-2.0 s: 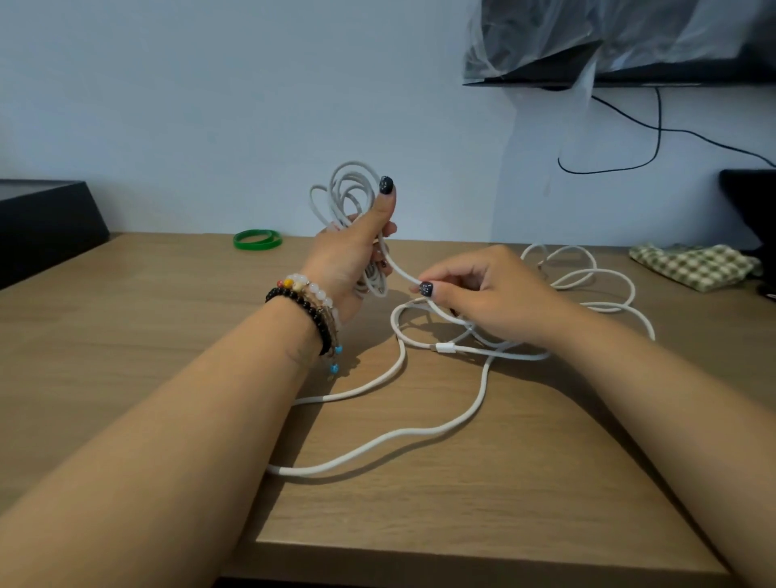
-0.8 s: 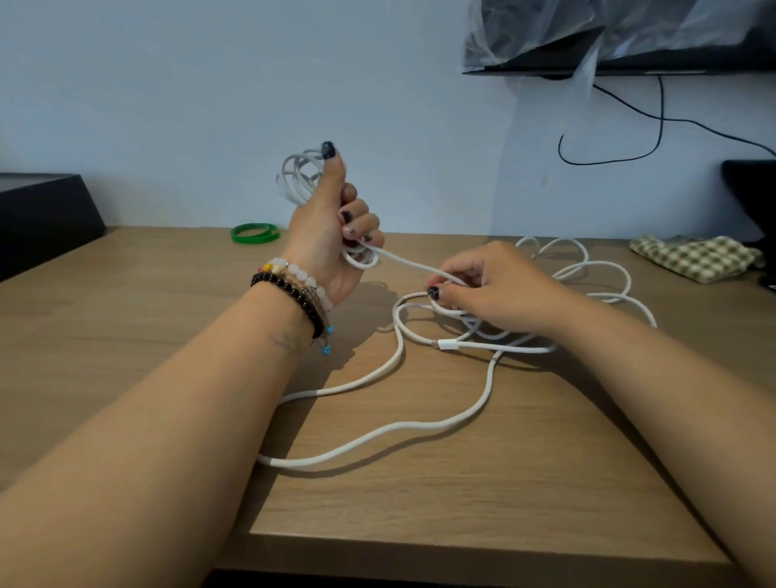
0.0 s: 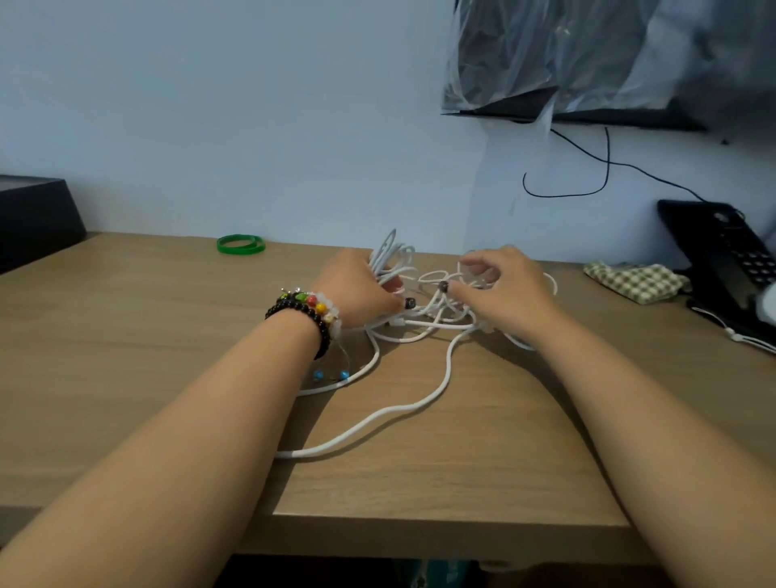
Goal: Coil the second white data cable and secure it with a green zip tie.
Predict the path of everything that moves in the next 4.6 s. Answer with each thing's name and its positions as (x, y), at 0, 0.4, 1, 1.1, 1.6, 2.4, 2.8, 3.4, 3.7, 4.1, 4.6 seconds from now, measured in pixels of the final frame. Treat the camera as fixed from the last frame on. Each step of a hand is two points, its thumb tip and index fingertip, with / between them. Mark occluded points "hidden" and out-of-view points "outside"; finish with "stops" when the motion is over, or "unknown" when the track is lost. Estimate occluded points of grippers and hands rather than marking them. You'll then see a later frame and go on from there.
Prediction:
white data cable: (390, 264) (396, 277) (355, 29) outside outside (249, 1) (332, 220) (339, 242) (375, 259) (388, 274) (368, 258)
left hand: (404, 301)/(398, 297) (400, 309)/(402, 303) (399, 39)/(397, 26) outside outside (324, 27)/(326, 89) (369, 199)/(359, 252) (328, 197)/(336, 263) (416, 284)/(375, 296) (407, 307)/(395, 314) (397, 277)/(394, 292)
right hand: (447, 284)/(456, 260) (425, 313)/(441, 311) (495, 287)/(501, 262) (504, 274)/(523, 251) (550, 18)/outside (380, 75)/(367, 118) (429, 251)/(427, 258) (422, 287)/(422, 290) (414, 276)/(411, 277) (417, 268)/(419, 271) (438, 252)/(437, 259)

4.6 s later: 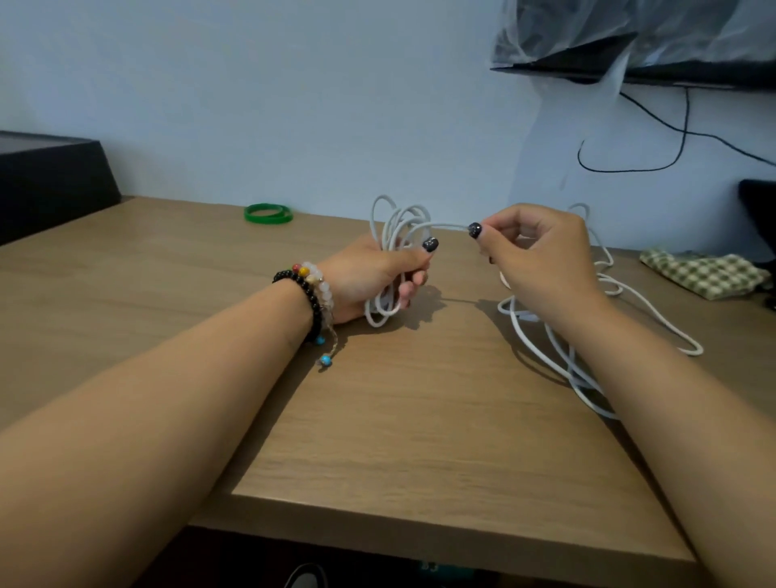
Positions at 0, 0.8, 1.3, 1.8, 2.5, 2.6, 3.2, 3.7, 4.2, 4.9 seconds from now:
white data cable: (398, 230) (352, 193) (405, 219) (405, 219) (356, 182) (324, 177) (362, 178) (399, 214) (392, 208) (429, 247)
left hand: (429, 253)/(425, 269) (382, 178)/(379, 227) (456, 231)/(427, 257) (453, 233)/(427, 254) (385, 183)/(391, 218) (357, 167)/(367, 199) (403, 180)/(386, 211) (434, 222)/(425, 254) (422, 212)/(404, 242) (446, 277)/(431, 290)
right hand: (476, 227)/(475, 234) (470, 225)/(459, 219) (451, 238)/(437, 231) (439, 272)/(441, 294) (430, 291)/(402, 287) (423, 296)/(395, 294) (429, 306)/(422, 314) (439, 268)/(430, 279) (439, 261)/(437, 267) (462, 220)/(464, 231)

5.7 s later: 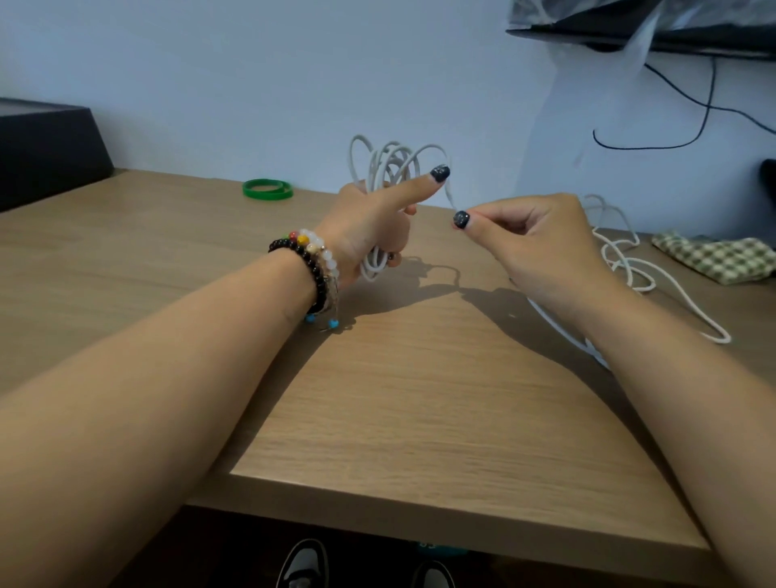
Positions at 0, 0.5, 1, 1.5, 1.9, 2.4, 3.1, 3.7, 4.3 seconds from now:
white data cable: (390, 167) (410, 179) (406, 177) (350, 194) (346, 133) (392, 162) (420, 208) (409, 192) (435, 221)
left hand: (442, 178)/(411, 209) (450, 211)/(423, 219) (430, 197)/(418, 219) (336, 127)/(348, 161) (397, 117)/(375, 166) (441, 149)/(419, 206) (467, 215)/(449, 267) (476, 214)/(415, 237) (463, 241)/(443, 254)
right hand: (461, 213)/(455, 219) (430, 246)/(442, 269) (433, 241)/(430, 265) (425, 269)/(400, 280) (430, 285)/(412, 311) (441, 254)/(423, 279) (444, 249)/(436, 270) (461, 231)/(463, 233) (460, 218)/(457, 216)

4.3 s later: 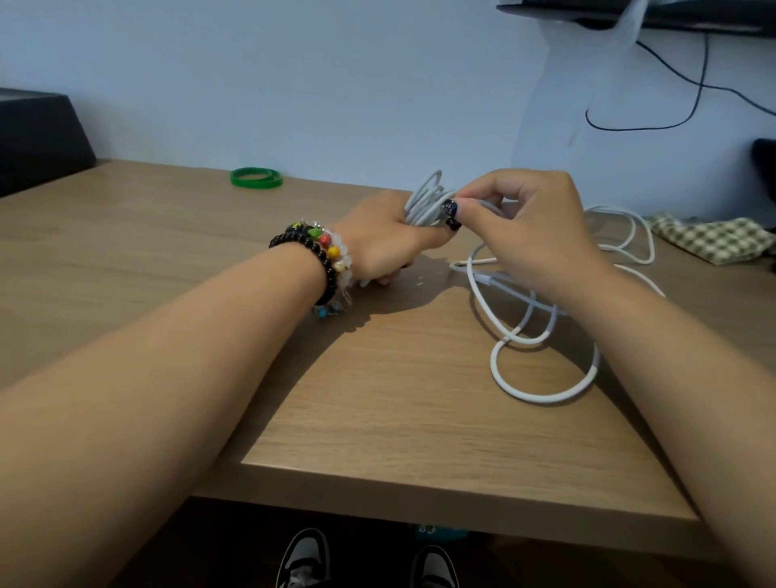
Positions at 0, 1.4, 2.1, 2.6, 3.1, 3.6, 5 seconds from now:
white data cable: (427, 204) (404, 172) (337, 172) (364, 127) (411, 191) (431, 205) (387, 159)
left hand: (455, 223)/(435, 237) (439, 195)/(425, 216) (321, 117)/(338, 148) (412, 134)/(384, 158) (428, 246)/(410, 238) (434, 249)/(427, 243) (403, 177)/(395, 197)
right hand: (452, 199)/(448, 197) (429, 227)/(424, 244) (399, 241)/(394, 257) (406, 250)/(402, 271) (450, 233)/(466, 236) (473, 203)/(480, 220) (482, 173)/(474, 193)

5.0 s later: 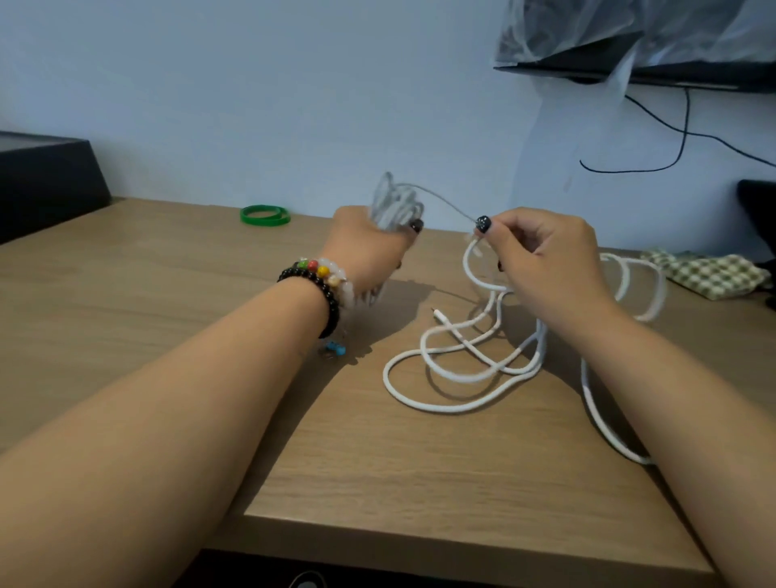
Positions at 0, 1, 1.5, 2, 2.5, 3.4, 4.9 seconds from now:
white data cable: (395, 206) (396, 204) (382, 224) (384, 194) (422, 252) (285, 177) (249, 187)
left hand: (411, 221)/(403, 240) (449, 220)/(424, 236) (409, 187)/(428, 206) (426, 222)/(407, 229) (416, 273)/(402, 279) (331, 173)/(315, 185) (293, 186)/(291, 205)
right hand: (486, 219)/(478, 237) (435, 259)/(416, 247) (427, 280)/(428, 226) (479, 278)/(480, 243) (498, 250)/(526, 219) (624, 227)/(632, 225) (596, 216)/(578, 221)

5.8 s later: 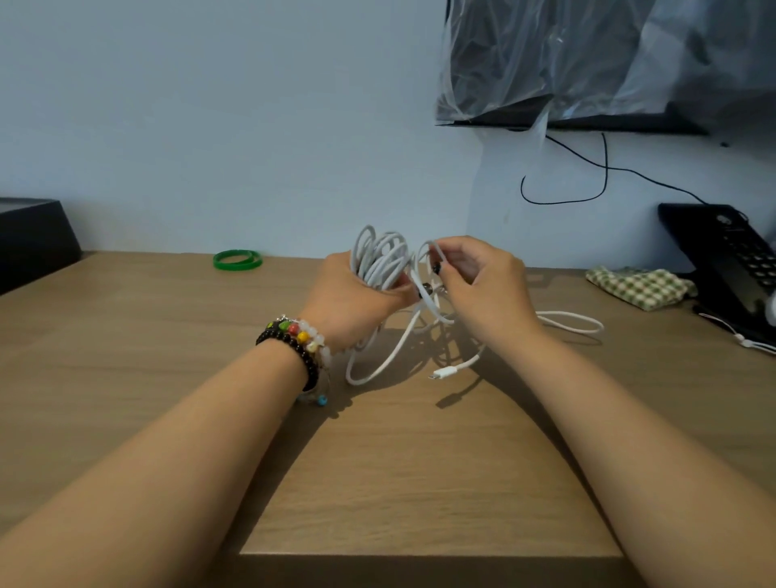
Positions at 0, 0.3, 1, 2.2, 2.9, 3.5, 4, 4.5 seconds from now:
white data cable: (381, 261) (377, 255) (262, 249) (398, 288) (308, 241) (315, 265) (343, 244) (345, 254)
left hand: (419, 287)/(405, 289) (408, 292)/(397, 289) (290, 266)/(279, 277) (423, 327)/(418, 324) (341, 254)/(332, 257) (333, 207)/(332, 226) (385, 249)/(368, 267) (379, 258)/(393, 269)
right hand: (442, 265)/(426, 245) (456, 269)/(430, 238) (545, 257)/(529, 272) (498, 233)/(483, 229) (548, 274)/(589, 261) (393, 314)/(386, 319) (439, 303)/(422, 310) (429, 279)/(411, 276)

